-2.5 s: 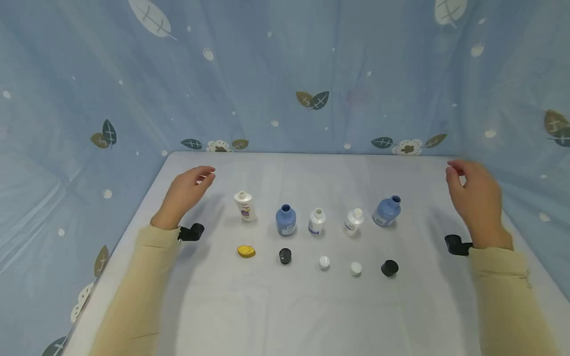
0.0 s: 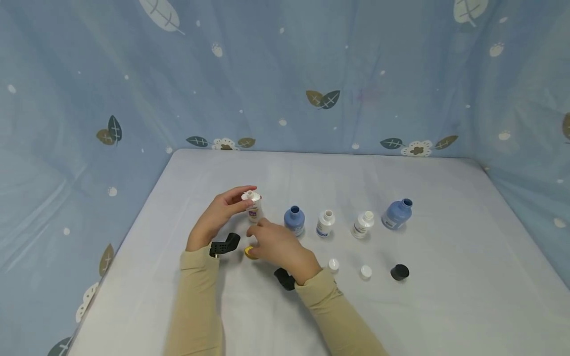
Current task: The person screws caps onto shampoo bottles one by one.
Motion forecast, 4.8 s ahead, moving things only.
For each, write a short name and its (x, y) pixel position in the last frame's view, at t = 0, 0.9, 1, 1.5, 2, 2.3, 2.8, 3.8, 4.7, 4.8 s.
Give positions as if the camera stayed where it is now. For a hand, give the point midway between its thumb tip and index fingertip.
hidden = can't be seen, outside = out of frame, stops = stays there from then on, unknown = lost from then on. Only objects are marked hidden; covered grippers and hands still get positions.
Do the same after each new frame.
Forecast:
yellow oval cap: (249, 252) (249, 250) (250, 244) (254, 217) (258, 186) (249, 191) (246, 192) stops
right hand: (245, 248) (246, 253) (247, 248) (251, 219) (254, 186) (244, 190) stops

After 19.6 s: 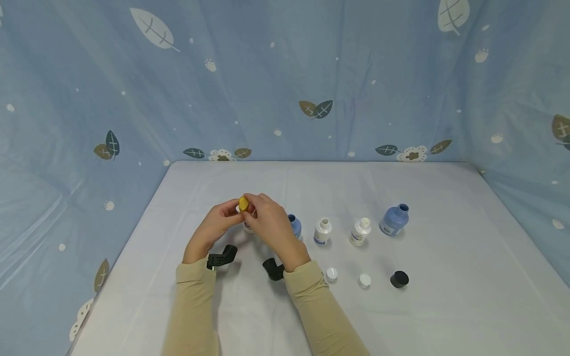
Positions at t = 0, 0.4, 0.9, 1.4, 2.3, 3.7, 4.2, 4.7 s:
left hand: (245, 211) (246, 210) (246, 212) (247, 212) (233, 190) (293, 213) (294, 220) (296, 222)
right hand: (240, 206) (240, 206) (241, 206) (244, 207) (257, 187) (283, 261) (285, 270) (284, 271)

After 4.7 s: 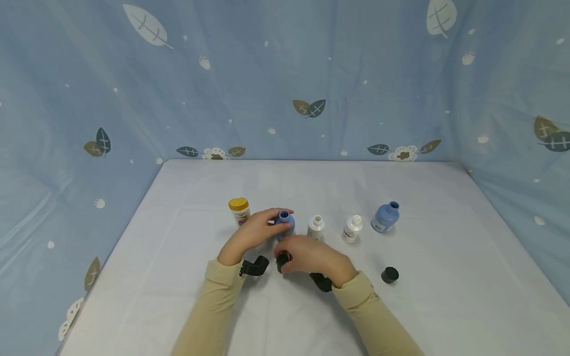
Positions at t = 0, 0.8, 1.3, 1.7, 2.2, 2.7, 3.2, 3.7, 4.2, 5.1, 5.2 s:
black round cap: (283, 261) (292, 234) (296, 212) (290, 201) (282, 206) (282, 208) stops
right hand: (278, 268) (285, 236) (290, 209) (285, 198) (276, 204) (278, 208) stops

